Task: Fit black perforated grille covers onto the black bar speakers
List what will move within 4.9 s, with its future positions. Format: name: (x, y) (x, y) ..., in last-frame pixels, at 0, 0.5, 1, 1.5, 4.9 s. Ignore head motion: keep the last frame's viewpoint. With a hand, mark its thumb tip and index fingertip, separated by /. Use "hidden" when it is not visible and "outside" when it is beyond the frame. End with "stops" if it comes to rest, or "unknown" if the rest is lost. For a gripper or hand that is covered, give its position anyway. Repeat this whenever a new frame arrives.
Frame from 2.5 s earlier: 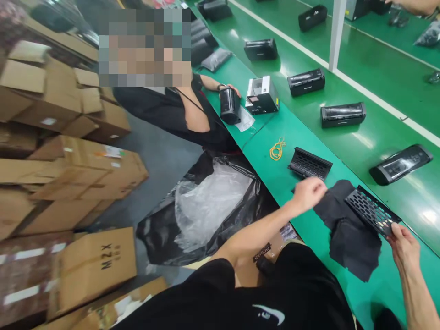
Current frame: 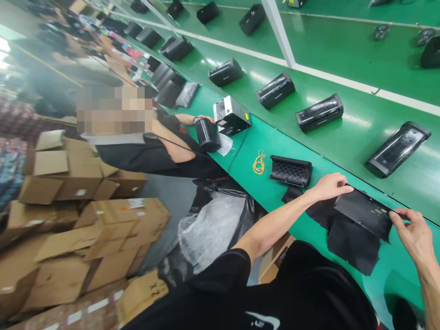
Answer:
black perforated grille cover: (364, 213) (378, 240) (380, 247) (382, 248) hidden
black mesh cloth sheet: (363, 214) (376, 241) (378, 247) (380, 248) hidden
left hand: (353, 191)/(345, 190) (357, 208)/(349, 205) (357, 218)/(353, 210) (360, 218)/(355, 209) (376, 218)/(405, 136)
right hand: (390, 212)/(393, 215) (409, 247)/(416, 246) (414, 256)/(420, 252) (417, 258)/(422, 257) unknown

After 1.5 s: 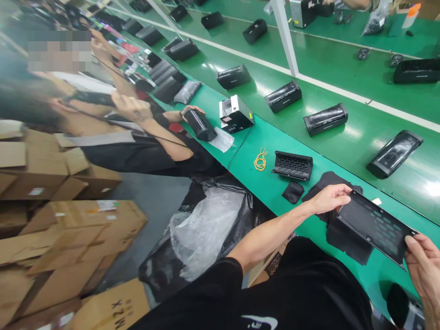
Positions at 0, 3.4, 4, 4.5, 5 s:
black bar speaker: hidden (386, 162) (389, 179) (391, 192) (399, 206)
left hand: (358, 202)/(352, 198) (374, 186)/(393, 127) unknown

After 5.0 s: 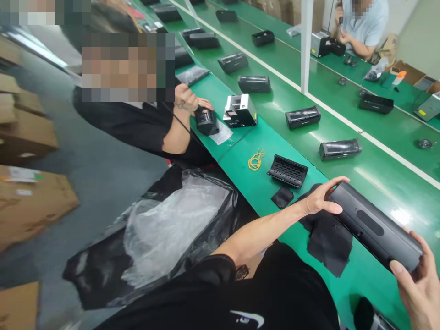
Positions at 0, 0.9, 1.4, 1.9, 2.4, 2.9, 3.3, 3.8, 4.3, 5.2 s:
black perforated grille cover: hidden hidden hidden hidden (280, 168) (312, 207) (350, 251) (354, 254) (350, 255) (350, 250)
black mesh cloth sheet: hidden hidden (333, 240) (333, 240) (330, 239) (333, 243) (347, 245) (353, 246) (351, 249) (353, 244)
black bar speaker: (375, 225) (355, 231) (376, 221) (398, 210) (420, 199) hidden hidden hidden hidden hidden
left hand: (341, 212)/(349, 182) (360, 195)/(353, 196) (301, 171)/(298, 173) (275, 171)/(266, 168) (270, 160)/(260, 162) (302, 191)/(299, 192) (338, 229)/(336, 230) (341, 232)/(338, 228) (341, 227)/(340, 227) (340, 228)/(342, 225)
right hand: (390, 257)/(411, 234) (368, 240)/(376, 236) unknown

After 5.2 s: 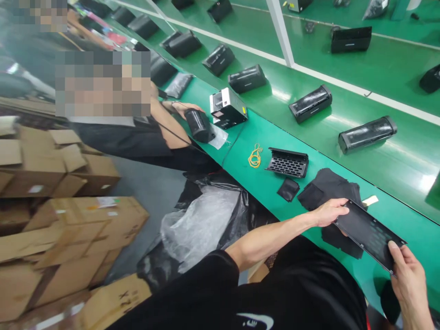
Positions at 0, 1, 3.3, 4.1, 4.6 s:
black mesh cloth sheet: (368, 236) (370, 245) hidden hidden hidden
left hand: (354, 214)/(357, 209) (347, 195)/(354, 215) (425, 224)/outside (408, 231)/outside (393, 197)/(421, 175)
right hand: (389, 242)/(391, 248) (400, 243)/(392, 241) outside outside unknown

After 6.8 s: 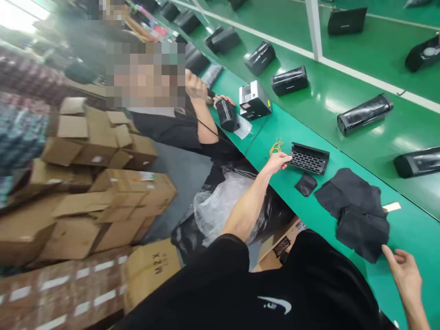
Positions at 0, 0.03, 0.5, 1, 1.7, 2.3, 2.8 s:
black perforated grille cover: (307, 160) (307, 160) (330, 179) (372, 200) (395, 220) (389, 222) (391, 226)
black mesh cloth sheet: (363, 233) (363, 233) (367, 233) (374, 228) (389, 219) (387, 223) (389, 227)
left hand: (292, 151)/(291, 151) (290, 150)/(290, 151) (315, 169)/(309, 172) (362, 190)/(356, 192) (364, 192)/(358, 195) (363, 203)/(358, 200) (367, 204)/(359, 203)
right hand: (389, 243)/(398, 253) (384, 243)/(394, 253) (389, 257)/(388, 263) unknown

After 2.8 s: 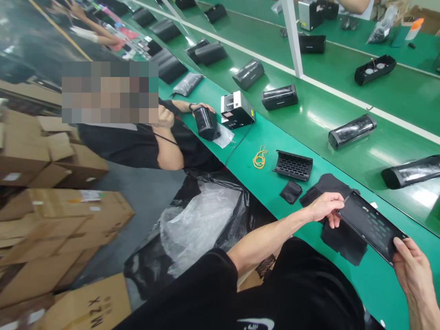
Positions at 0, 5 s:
black perforated grille cover: (371, 226) outside
left hand: (349, 207)/(342, 207) (376, 201)/(391, 184)
right hand: (393, 237)/(398, 243) (405, 234)/(437, 209)

